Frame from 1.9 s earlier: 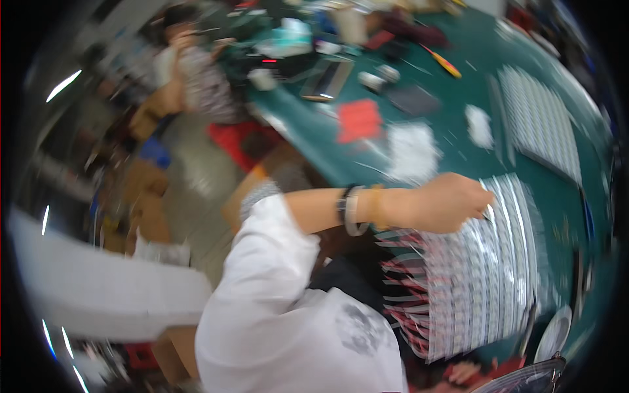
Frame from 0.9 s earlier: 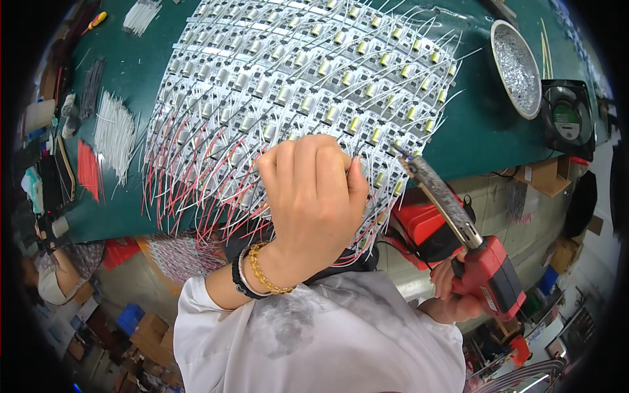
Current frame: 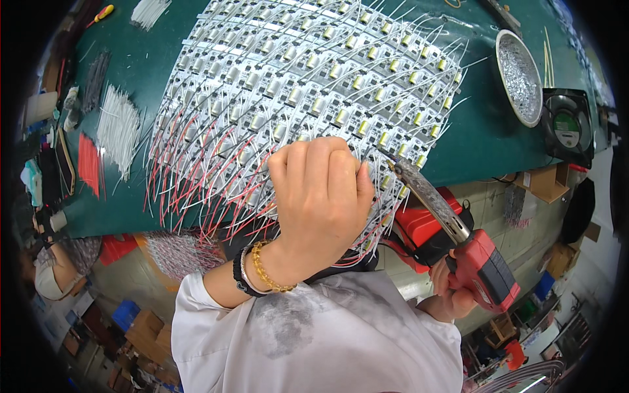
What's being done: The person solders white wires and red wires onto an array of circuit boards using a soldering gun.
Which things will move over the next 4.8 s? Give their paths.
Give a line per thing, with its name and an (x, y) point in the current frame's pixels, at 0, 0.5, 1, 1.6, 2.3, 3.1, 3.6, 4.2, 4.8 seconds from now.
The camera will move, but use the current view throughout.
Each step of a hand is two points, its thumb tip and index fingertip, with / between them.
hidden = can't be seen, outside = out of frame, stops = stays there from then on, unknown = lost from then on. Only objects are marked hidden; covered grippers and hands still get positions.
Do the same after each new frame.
red soldering gun: (475, 250) (469, 241) (469, 242) (549, 180) (490, 272) (476, 267) (488, 269) (477, 266) (495, 249)
small bunch of black wires: (363, 159) (363, 158) (363, 158) (355, 161) (386, 167) (384, 167) (404, 185) (402, 179) (179, 82)
left hand: (355, 164)/(353, 168) (359, 170)/(351, 165) (355, 164)/(353, 168) (347, 171)/(343, 171) (382, 175)/(367, 198) (375, 174)/(370, 191) (395, 186)/(385, 198) (391, 185)/(387, 195) (361, 212)/(359, 220)
right hand: (460, 303)/(459, 264) (453, 299)/(456, 261) (451, 299)/(456, 255) (531, 213)/(532, 187) (477, 338)/(461, 262) (445, 312)/(451, 303) (480, 321)/(465, 256) (454, 315)/(461, 280) (479, 298)/(472, 242)

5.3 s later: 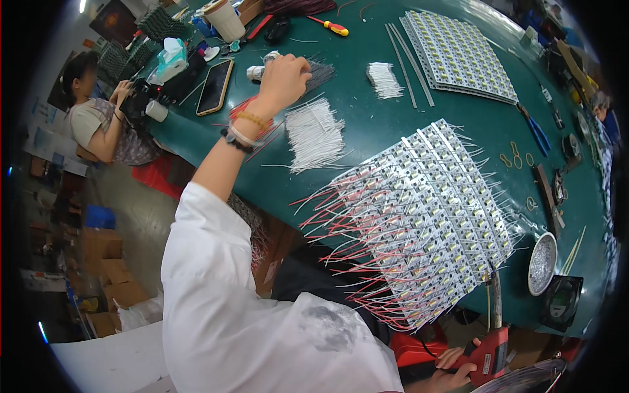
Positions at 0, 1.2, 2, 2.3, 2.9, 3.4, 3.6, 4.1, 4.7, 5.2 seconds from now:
red soldering gun: (494, 340) (495, 330) (495, 327) (492, 325) (491, 320) (520, 306) (541, 289) (487, 213) (472, 224) (463, 234)
small bunch of white wires: hidden (313, 103) (309, 101) (314, 105) (312, 97) (336, 100) (361, 126) (381, 157) (379, 166) (379, 164)
left hand: (309, 78)/(305, 75) (309, 107)/(300, 111) (302, 110)/(308, 99) (304, 119)/(310, 112) (307, 104)/(302, 104) (330, 102)/(324, 103) (353, 129)/(345, 131) (379, 161)/(368, 165) (379, 171)/(367, 173) (380, 167)/(367, 172)
right hand: (480, 358)/(479, 325) (475, 348)/(480, 324) (472, 344)/(482, 326) (471, 325)/(483, 307) (468, 326)/(483, 312) (489, 332)/(502, 324) (490, 336)/(513, 317) (480, 265)/(481, 233) (464, 270)/(465, 238) (453, 273)/(460, 240)

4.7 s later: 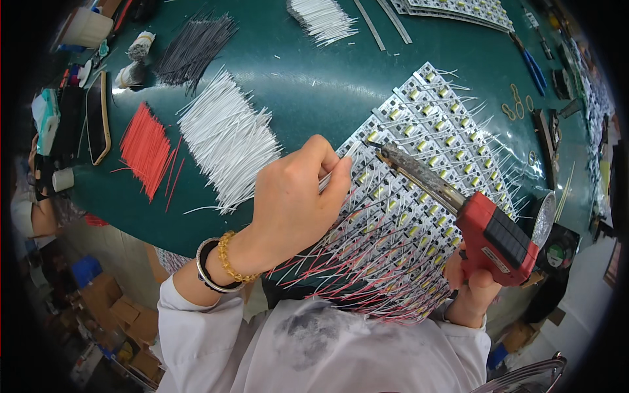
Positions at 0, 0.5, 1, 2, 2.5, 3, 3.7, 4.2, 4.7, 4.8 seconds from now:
red soldering gun: (480, 215) (469, 226) (474, 219) (491, 238) (496, 245) (489, 240) (475, 232) (477, 242) (468, 243) (470, 246)
small bunch of white wires: (345, 156) (344, 154) (342, 152) (329, 137) (364, 167) stops
left hand: (347, 164)/(330, 172) (347, 158)/(330, 170) (340, 158)/(328, 170) (330, 142)/(322, 148) (365, 167)/(354, 169) (361, 165)/(350, 172) stops
right hand: (475, 290)/(469, 223) (462, 289)/(462, 225) (463, 291)/(464, 229) (462, 306)/(467, 245) (463, 326)/(470, 270) (452, 330)/(462, 273) (458, 311)/(465, 257) (461, 302)/(459, 255) (447, 306)/(450, 269) (447, 299)/(448, 274)

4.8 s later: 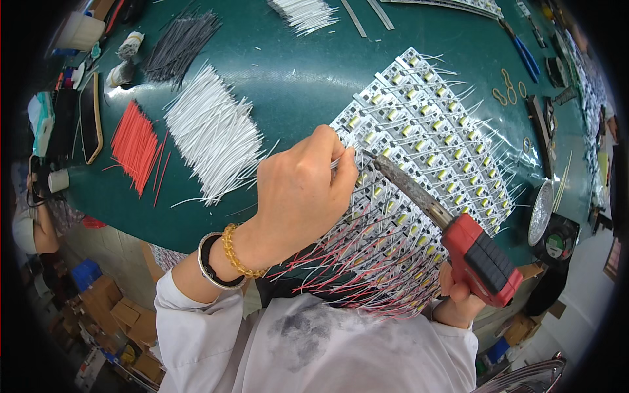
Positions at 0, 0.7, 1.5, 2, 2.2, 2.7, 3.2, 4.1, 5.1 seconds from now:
red soldering gun: (464, 236) (491, 257) (469, 241) (471, 250) (470, 245) (471, 245) (477, 255) (478, 261) (478, 263)
small bunch of white wires: (344, 153) (369, 163) (367, 162) (363, 160) (366, 161) (365, 158) (360, 158) (368, 181) (369, 181)
left hand: (346, 152)/(332, 161) (360, 164)/(347, 174) (362, 168)/(348, 180) (359, 167)/(344, 178) (362, 166)/(348, 178) (363, 165)/(347, 174) (361, 164)/(345, 172) (367, 180)/(356, 188) (370, 182)/(358, 191)
right hand: (441, 291)/(443, 266) (473, 316)/(469, 254) (451, 300)/(451, 259) (464, 281)/(457, 264) (474, 301)/(452, 265) (457, 289)/(449, 270) (479, 302)/(473, 267) (464, 315)/(452, 282) (460, 321)/(460, 273)

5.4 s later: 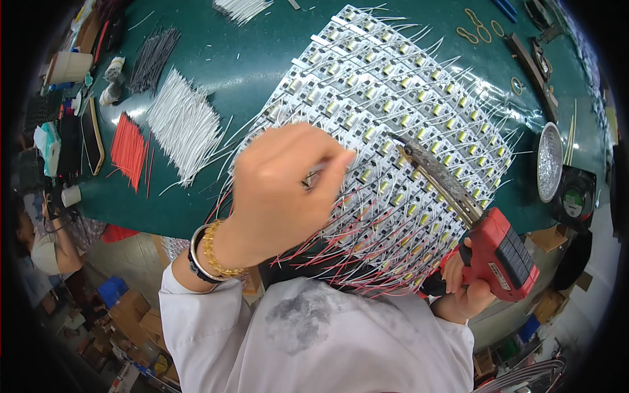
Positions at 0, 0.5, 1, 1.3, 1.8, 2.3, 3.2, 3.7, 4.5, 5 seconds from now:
red soldering gun: (489, 230) (473, 228) (474, 234) (473, 233) (489, 252) (472, 250) (475, 255) (481, 266) (478, 263) (490, 269)
small bunch of white wires: (351, 151) (349, 155) (348, 151) (348, 150) (380, 168) (373, 162) (369, 159) (385, 173) (385, 172) (400, 193)
left hand: (344, 155)/(331, 162) (349, 154)/(338, 163) (348, 153)/(334, 163) (350, 152)/(336, 154) (371, 168)/(365, 171) (366, 170)/(355, 176) (361, 165)/(350, 170) (381, 182)/(369, 191) (378, 176)/(370, 185) (384, 187)/(379, 192)
right hand: (472, 315)/(463, 253) (451, 254)/(459, 242) (460, 274)/(459, 249) (456, 288)/(450, 251) (479, 305)/(468, 245) (447, 295)/(449, 262) (453, 305)/(452, 274) (464, 312)/(459, 270) (448, 305)/(456, 278) (479, 321)/(468, 265)

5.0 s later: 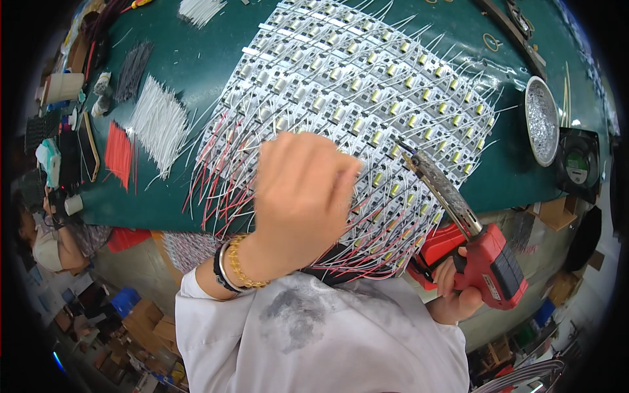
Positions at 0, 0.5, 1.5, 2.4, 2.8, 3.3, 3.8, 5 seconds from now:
red soldering gun: (486, 245) (468, 241) (501, 228) (493, 229) (493, 261) (476, 253) (481, 258) (482, 261)
small bunch of white wires: hidden hidden hidden (152, 95) (376, 178) (372, 175) (372, 174) (394, 176)
left hand: (342, 157)/(333, 161) (357, 162)/(351, 164) (247, 125)/(243, 125) (154, 102)/(154, 104) (360, 178)/(353, 182) (367, 178)/(362, 186) (368, 179)/(364, 185) (385, 179)/(380, 191)
right hand: (475, 305)/(461, 243) (449, 280)/(453, 262) (487, 277)/(480, 224) (480, 276)/(473, 228) (475, 313)/(468, 248) (458, 306)/(457, 273) (462, 304)/(459, 266) (462, 299)/(461, 279)

